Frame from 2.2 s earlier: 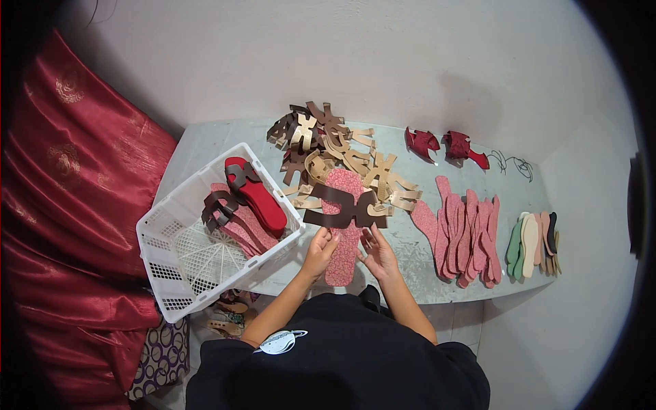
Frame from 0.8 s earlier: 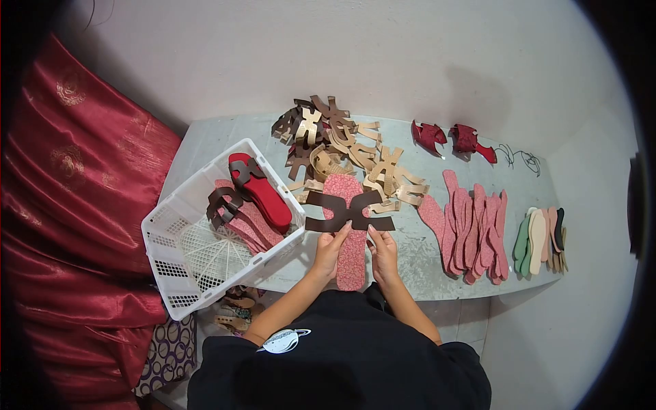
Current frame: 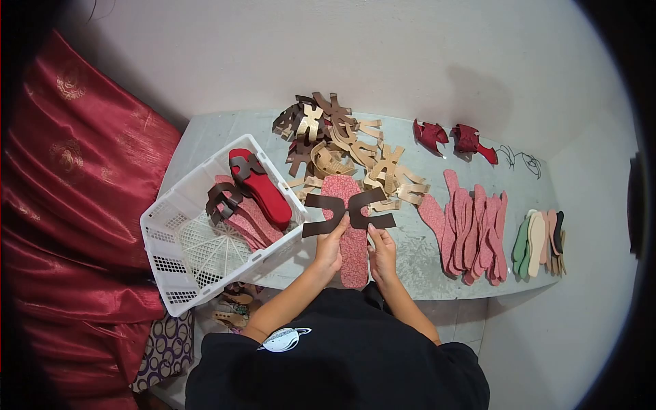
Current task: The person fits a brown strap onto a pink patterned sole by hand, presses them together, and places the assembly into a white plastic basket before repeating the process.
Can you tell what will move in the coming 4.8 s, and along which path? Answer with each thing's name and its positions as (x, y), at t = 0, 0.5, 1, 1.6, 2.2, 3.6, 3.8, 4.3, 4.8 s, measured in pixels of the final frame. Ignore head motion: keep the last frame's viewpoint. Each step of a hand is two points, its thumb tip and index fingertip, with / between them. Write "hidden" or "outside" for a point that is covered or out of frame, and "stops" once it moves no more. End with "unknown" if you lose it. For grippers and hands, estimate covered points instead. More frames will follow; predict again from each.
pink patterned sole: (350, 233) (352, 233) (347, 226) (339, 254) stops
dark brown H-shaped strap: (347, 212) (349, 214) (349, 229) (351, 264) (350, 266) (349, 242) stops
left hand: (347, 217)/(346, 211) (349, 219)/(346, 212) (351, 233)/(351, 219) (342, 281)/(350, 251) (340, 272)/(355, 257) (355, 268)/(357, 251) (361, 270)/(358, 252) stops
right hand: (370, 229)/(371, 232) (375, 228)/(374, 231) (393, 242)/(392, 242) (380, 274)/(377, 263) (371, 280)/(366, 270) (365, 262)/(370, 253) stops

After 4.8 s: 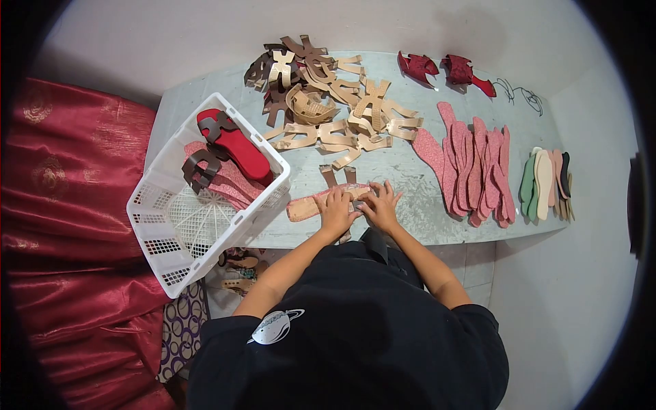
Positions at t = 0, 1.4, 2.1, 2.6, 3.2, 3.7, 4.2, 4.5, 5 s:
dark brown H-shaped strap: (341, 187) (341, 186) (341, 185) (346, 201) stops
left hand: (359, 214)/(349, 199) (358, 213)/(348, 203) (358, 213)/(346, 198) (346, 188)/(338, 172) (352, 181)/(340, 162) (353, 183)/(353, 179) (350, 194)/(352, 187) (349, 195)/(352, 188) (347, 200)/(352, 192)
right hand: (360, 208)/(362, 201) (358, 205)/(362, 201) (356, 205)/(374, 170) (356, 205)/(378, 166) (356, 205)/(379, 167) (356, 205)/(379, 168) (357, 205)/(380, 169) (358, 205)/(381, 170) (357, 206)/(356, 175)

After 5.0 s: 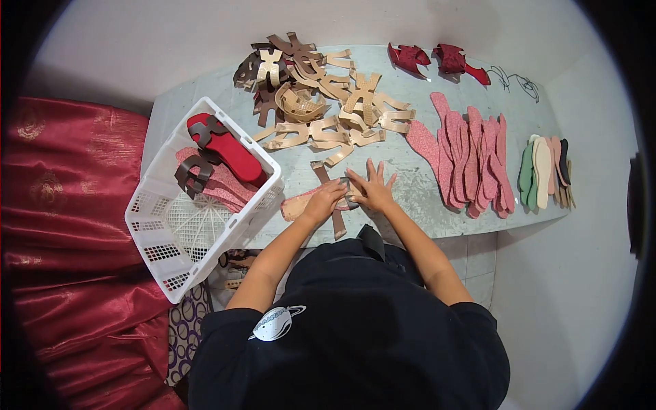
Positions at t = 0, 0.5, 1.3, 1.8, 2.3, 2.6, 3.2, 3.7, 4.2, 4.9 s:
left hand: (341, 197)/(346, 188) (342, 204)/(346, 193) (341, 214)/(346, 190) (343, 208)/(344, 184) (325, 197)/(324, 177) (325, 172)/(309, 152) (328, 174)/(328, 171) (329, 183)/(330, 178) (327, 192)/(330, 188) (327, 203)/(333, 195)

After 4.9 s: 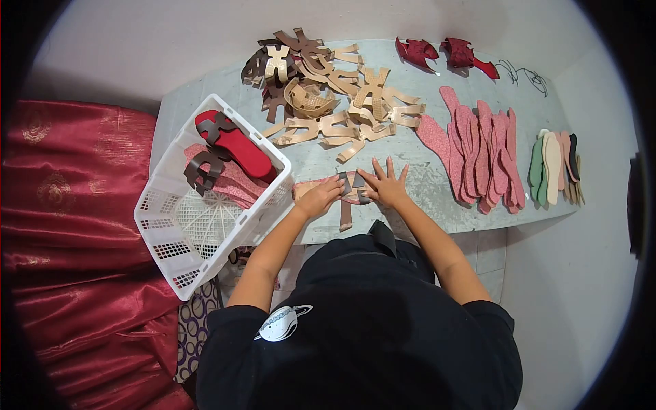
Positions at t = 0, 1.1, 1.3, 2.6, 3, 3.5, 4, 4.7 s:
left hand: (338, 198)/(344, 190) (350, 207)/(346, 191) (350, 204)/(346, 194) (348, 193)/(345, 185) (349, 193)/(339, 175) (347, 194)/(346, 180) (348, 194)/(345, 182) (349, 196)/(347, 188)

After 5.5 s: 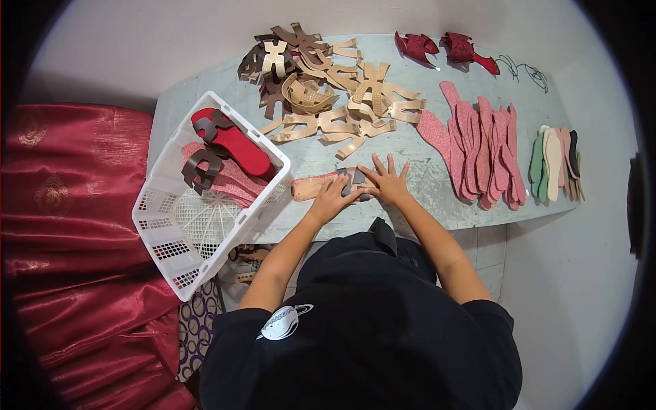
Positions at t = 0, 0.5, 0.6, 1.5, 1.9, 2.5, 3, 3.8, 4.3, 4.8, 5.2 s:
pink patterned sole: (332, 186) (332, 184) (332, 183) (330, 178) (334, 176) (346, 173) (321, 174) (167, 232) (190, 218) (206, 215) (212, 212)
dark brown H-shaped strap: (353, 182) (352, 180) (353, 179) (354, 176) (360, 178) (362, 169) (327, 156) (165, 209) (181, 204) (199, 200) (204, 198)
left hand: (353, 203)/(362, 188) (350, 197)/(361, 182) (351, 195)/(361, 181) (349, 183)/(361, 175) (350, 180)/(358, 173) (356, 174)/(356, 166) (327, 153)/(322, 143) (162, 209)/(159, 207) (178, 204)/(179, 205) (198, 202)/(198, 203) (205, 197)/(206, 200)
right hand: (363, 193)/(360, 167) (364, 190)/(361, 168) (364, 188)/(362, 168) (365, 177)/(363, 168) (367, 174)/(363, 168) (382, 151)/(372, 160) (346, 155)/(345, 150) (225, 189)/(216, 180) (207, 185)/(193, 164) (214, 186)/(200, 180) (211, 188)/(195, 179)

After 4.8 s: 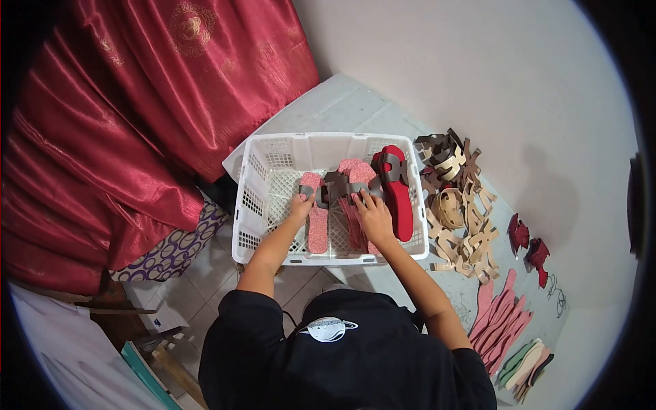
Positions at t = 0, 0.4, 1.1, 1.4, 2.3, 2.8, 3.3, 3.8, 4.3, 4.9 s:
pink patterned sole: (317, 213) (322, 216) (324, 217) (325, 218) (331, 218) stops
pink patterned sole: hidden hidden hidden hidden (505, 332) (505, 332) (508, 334) (507, 334) (510, 342) (483, 281)
left hand: (314, 194)/(310, 194) (321, 197)/(318, 198) (323, 199)/(309, 197) (324, 201)/(306, 201) (437, 225)/(436, 214) (479, 319)/(484, 312) (477, 347)/(485, 342) (490, 346)/(493, 337) (501, 322)/(492, 326) (478, 279)/(478, 273)
right hand: (363, 212)/(358, 196) (360, 211)/(359, 193) (369, 216)/(372, 199) (372, 218)/(373, 200) (445, 249)/(455, 239) (478, 326)/(485, 323) (487, 356)/(487, 356) (506, 349)/(504, 346) (503, 348)/(503, 339) (467, 313)/(461, 307)

